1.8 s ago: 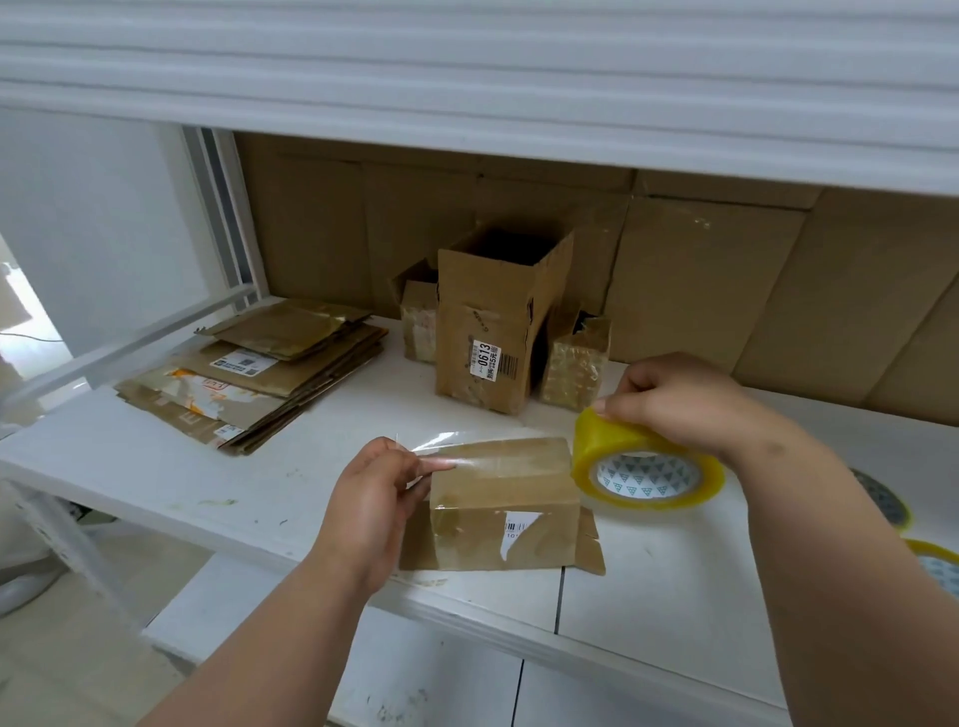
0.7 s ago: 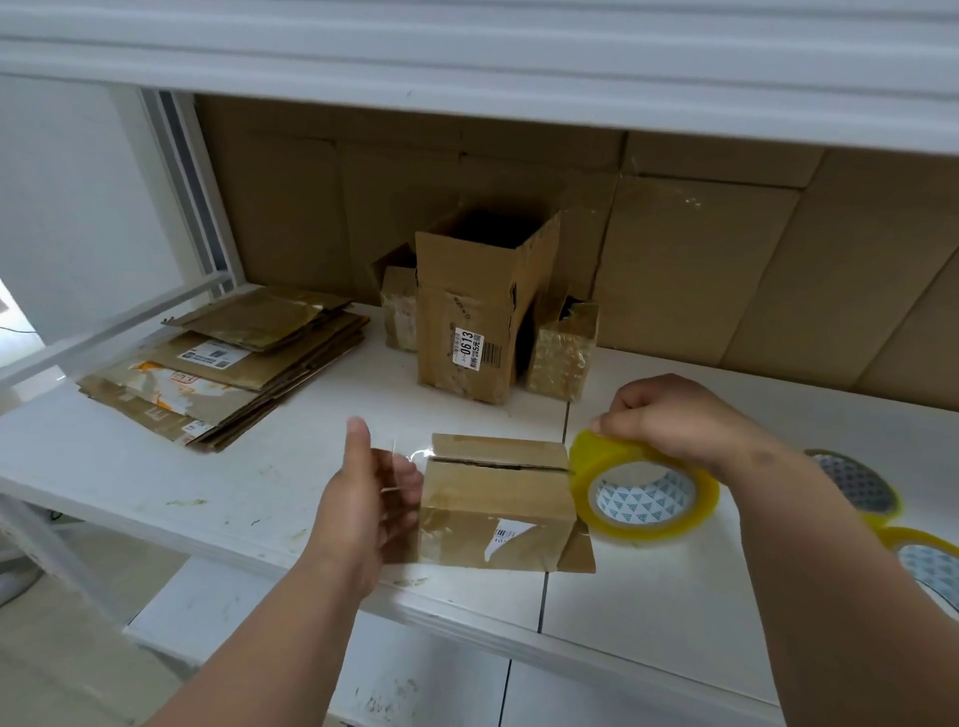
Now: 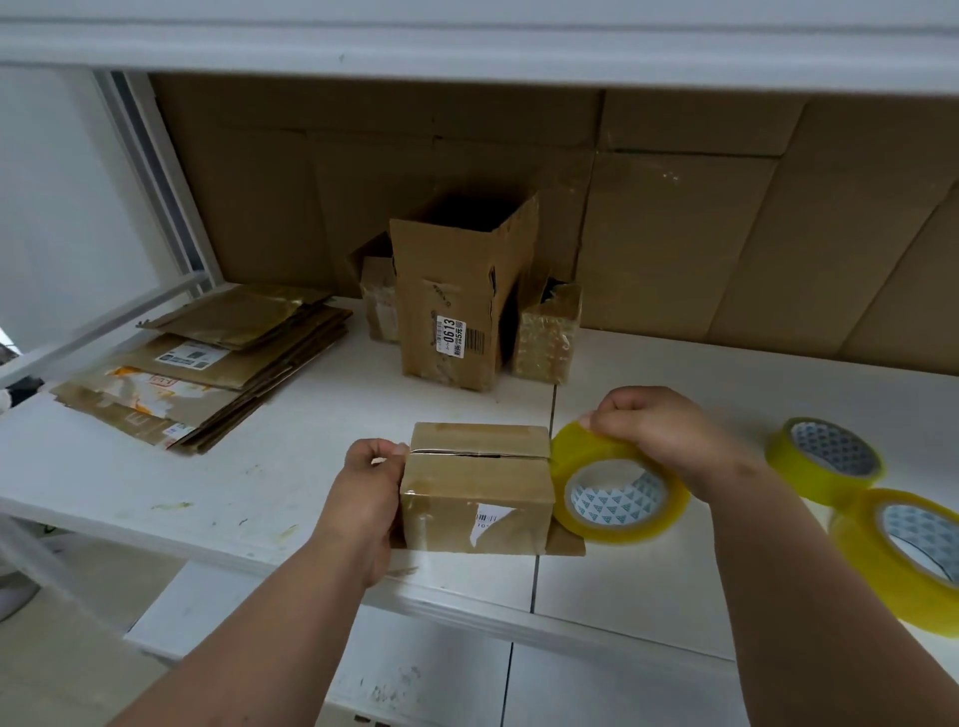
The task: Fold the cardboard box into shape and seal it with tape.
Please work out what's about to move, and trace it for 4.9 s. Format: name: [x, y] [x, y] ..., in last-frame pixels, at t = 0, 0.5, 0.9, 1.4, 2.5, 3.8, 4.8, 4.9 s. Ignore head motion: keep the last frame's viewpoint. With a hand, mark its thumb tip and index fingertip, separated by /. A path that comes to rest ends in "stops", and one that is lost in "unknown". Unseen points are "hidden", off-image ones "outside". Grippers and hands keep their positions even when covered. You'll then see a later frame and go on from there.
small cardboard box: [477, 490] [443, 477] [455, 475] [473, 477] [392, 438] [367, 421] [361, 397] [361, 397]
yellow tape roll: [617, 484] [567, 501] [563, 507] [565, 503] [483, 526] [426, 526] [436, 524] [436, 523]
left hand: [398, 450]/[410, 450] [403, 422]/[391, 423] [480, 462]/[456, 392] [510, 517]/[491, 401] [391, 465]/[405, 389] [378, 405]/[383, 379] [380, 463]/[387, 472] [381, 460]/[389, 474]
right hand: [579, 417]/[591, 433] [540, 422]/[564, 446] [546, 424]/[562, 455] [584, 454]/[570, 454] [490, 483]/[480, 486] [440, 509]/[424, 498] [485, 452]/[471, 448] [518, 441]/[509, 424]

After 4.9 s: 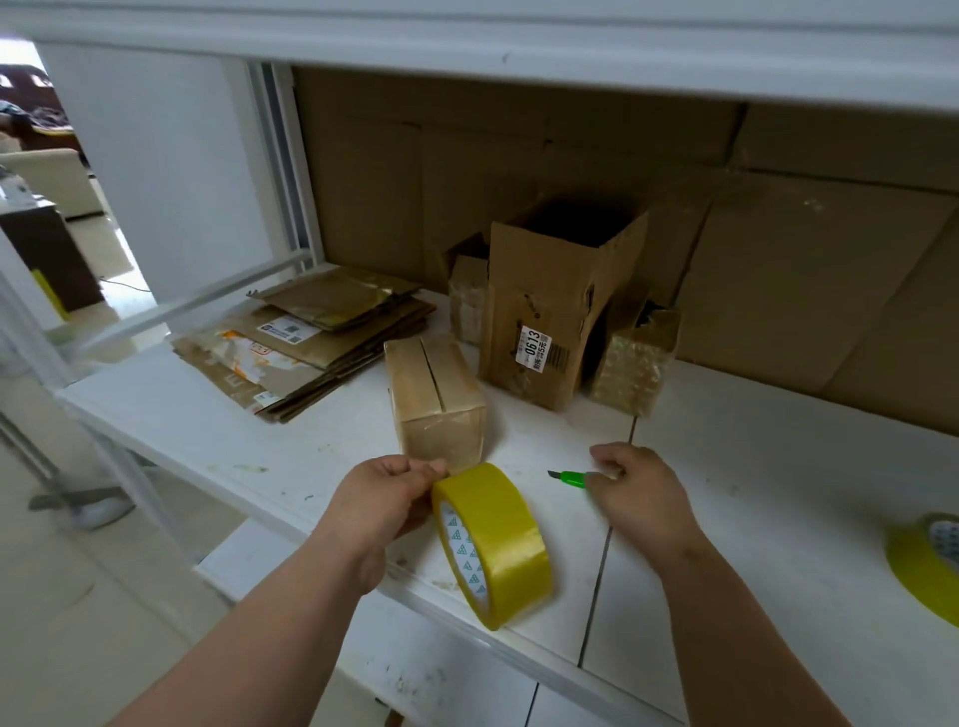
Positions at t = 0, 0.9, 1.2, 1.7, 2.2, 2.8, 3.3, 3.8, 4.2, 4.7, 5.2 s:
yellow tape roll: [491, 544] [494, 543] [493, 545] [489, 541] [488, 539] [487, 534] [487, 542] [492, 551] [493, 530] [470, 531] [467, 487]
green utility knife: [574, 478] [477, 435] [459, 440] [462, 440] [529, 478] hidden hidden hidden hidden hidden hidden
left hand: [446, 467]/[452, 484] [444, 467]/[452, 481] [443, 466]/[448, 476] [436, 470]/[444, 473] [437, 462]/[445, 468] [432, 443]/[409, 452] [449, 417]/[447, 377] [445, 432]/[453, 374] [436, 386]/[441, 387] [443, 416]/[437, 433] [401, 405]/[404, 419]
right hand: [588, 472]/[581, 452] [477, 434]/[464, 425] [463, 437]/[453, 434] [485, 434]/[474, 436] [531, 477]/[521, 452] [454, 458]/[455, 461] [466, 457]/[465, 467] [473, 450]/[480, 456] [474, 426]/[474, 437] [460, 435]/[456, 421] [505, 518]/[486, 491]

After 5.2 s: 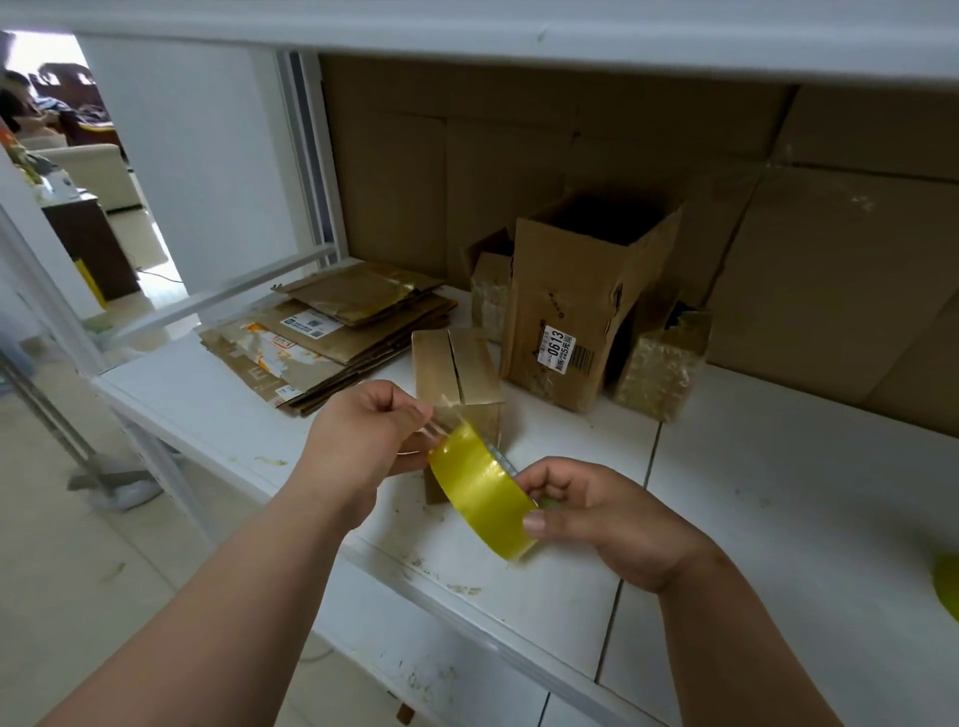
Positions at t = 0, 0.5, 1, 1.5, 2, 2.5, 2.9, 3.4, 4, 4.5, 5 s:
small cardboard box: [457, 393] [457, 393] [457, 393] [457, 393] [459, 400] [450, 394] [427, 387] [415, 384] stops
yellow tape roll: [484, 490] [564, 458] [576, 401] [569, 414] [558, 427] [541, 437] [506, 443] [483, 461] [493, 452] [487, 454] [507, 443]
left hand: [419, 404]/[422, 419] [412, 362]/[410, 374] [384, 388]/[380, 384] [392, 416]/[387, 414] [409, 419]/[405, 426] [400, 399]/[402, 384] [371, 397]/[386, 371] [377, 392]/[397, 376] [406, 389]/[398, 372] [406, 396]/[402, 378] [443, 396]/[399, 368]
right hand: [523, 525]/[504, 495] [584, 439]/[575, 444] [556, 359]/[557, 366] [536, 371]/[537, 369] [525, 385]/[535, 399] [508, 392]/[520, 405] [476, 389]/[493, 395] [433, 395]/[475, 402] [408, 393]/[470, 402] [444, 407]/[468, 398] [504, 405]/[506, 412]

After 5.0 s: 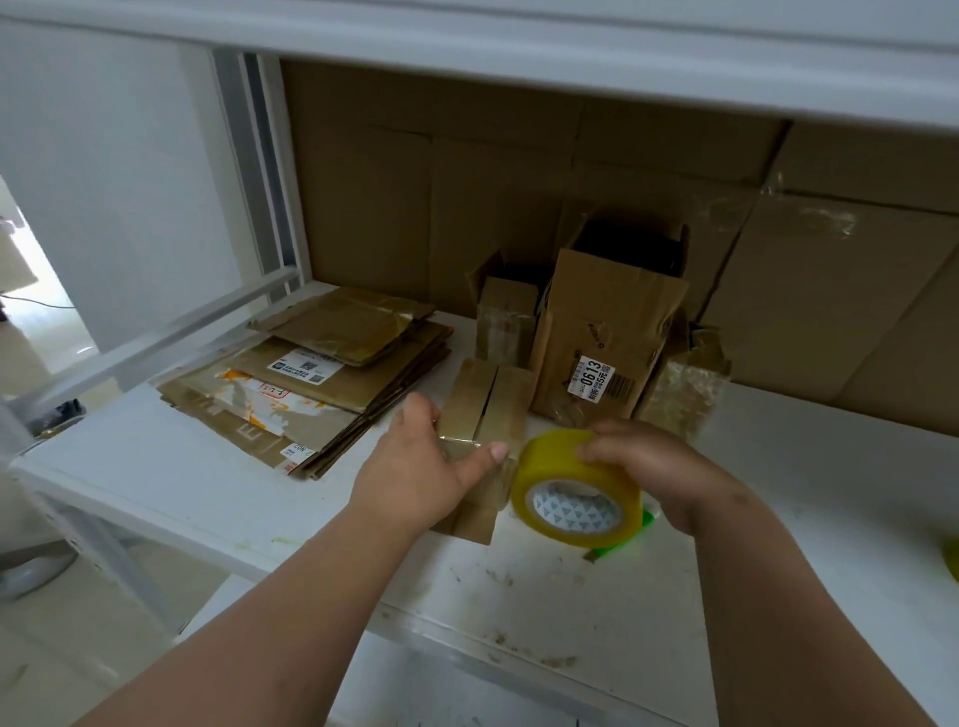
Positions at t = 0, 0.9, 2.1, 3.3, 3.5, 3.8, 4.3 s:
yellow tape roll: [577, 490] [516, 527] [507, 570] [505, 584] stops
green utility knife: [626, 535] [626, 535] [626, 535] [626, 535] [602, 542] [568, 484] [482, 483]
left hand: [503, 445]/[440, 417] [472, 433]/[465, 394] [459, 445]/[463, 396] [452, 499]/[455, 517] [452, 499]/[455, 513] [456, 495]/[455, 504] [452, 503]/[454, 501]
right hand: [569, 449]/[568, 455] [542, 534]/[514, 517] [519, 567]/[487, 546] [594, 541]/[564, 516] [633, 554]/[583, 523] [573, 489]/[547, 466] [482, 476]/[485, 490]

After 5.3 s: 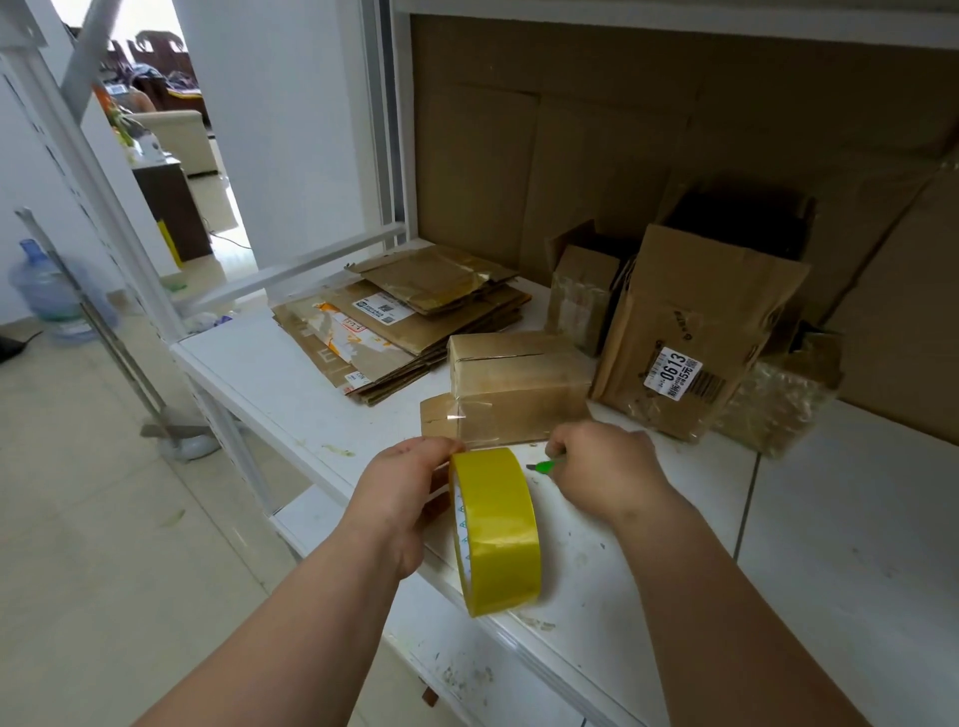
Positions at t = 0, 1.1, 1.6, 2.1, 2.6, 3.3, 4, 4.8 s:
small cardboard box: [514, 390] [516, 386] [520, 384] [515, 383] [515, 382] [473, 386] [513, 409] [528, 423]
yellow tape roll: [496, 529] [494, 530] [488, 522] [490, 517] [486, 512] [493, 500] [583, 530] [578, 534]
left hand: [463, 444]/[468, 447] [474, 399]/[474, 361] [470, 413]/[480, 366] [452, 394]/[478, 361] [470, 388]/[476, 371] [431, 355]/[460, 350] [486, 439]/[517, 378] [589, 433]/[574, 426]
right hand: [560, 465]/[545, 454] [482, 433]/[490, 448] [498, 426]/[504, 441] [499, 425]/[502, 437] [503, 423]/[503, 428] [530, 418]/[535, 423] [587, 426]/[592, 430] [584, 434]/[589, 446]

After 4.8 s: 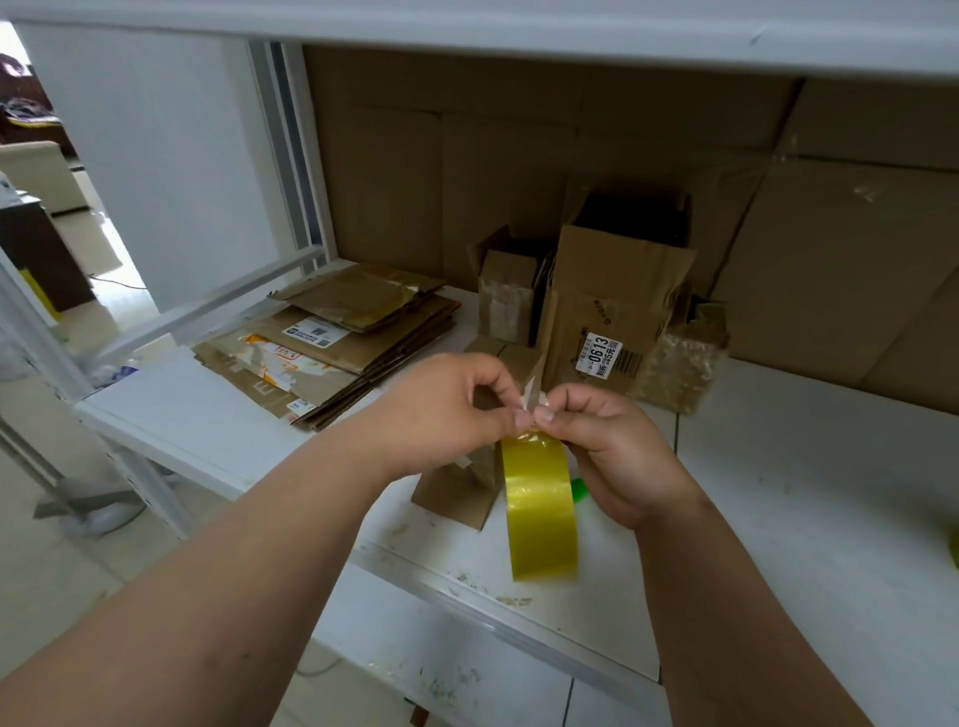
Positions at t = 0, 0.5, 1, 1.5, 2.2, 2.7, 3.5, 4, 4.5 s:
small cardboard box: [472, 457] [472, 457] [472, 457] [472, 457] [472, 457] [472, 457] [480, 424] [481, 421] [484, 391]
yellow tape roll: [539, 507] [561, 515] [516, 494] [554, 495] [603, 500] [590, 505] [582, 506] [576, 497] [509, 478]
left hand: [536, 416]/[522, 412] [532, 403]/[517, 420] [454, 373]/[447, 400] [397, 368]/[392, 385] [398, 381]/[385, 384] [420, 406]/[401, 429] [477, 404]/[462, 412] [515, 424]/[478, 402] [461, 400]/[443, 384]
right hand: [531, 418]/[537, 427] [535, 432]/[528, 401] [549, 551]/[530, 524] [580, 471]/[570, 474] [595, 433]/[603, 451] [572, 438]/[569, 440] [565, 434]/[549, 438] [555, 425]/[558, 432] [510, 441]/[511, 414]

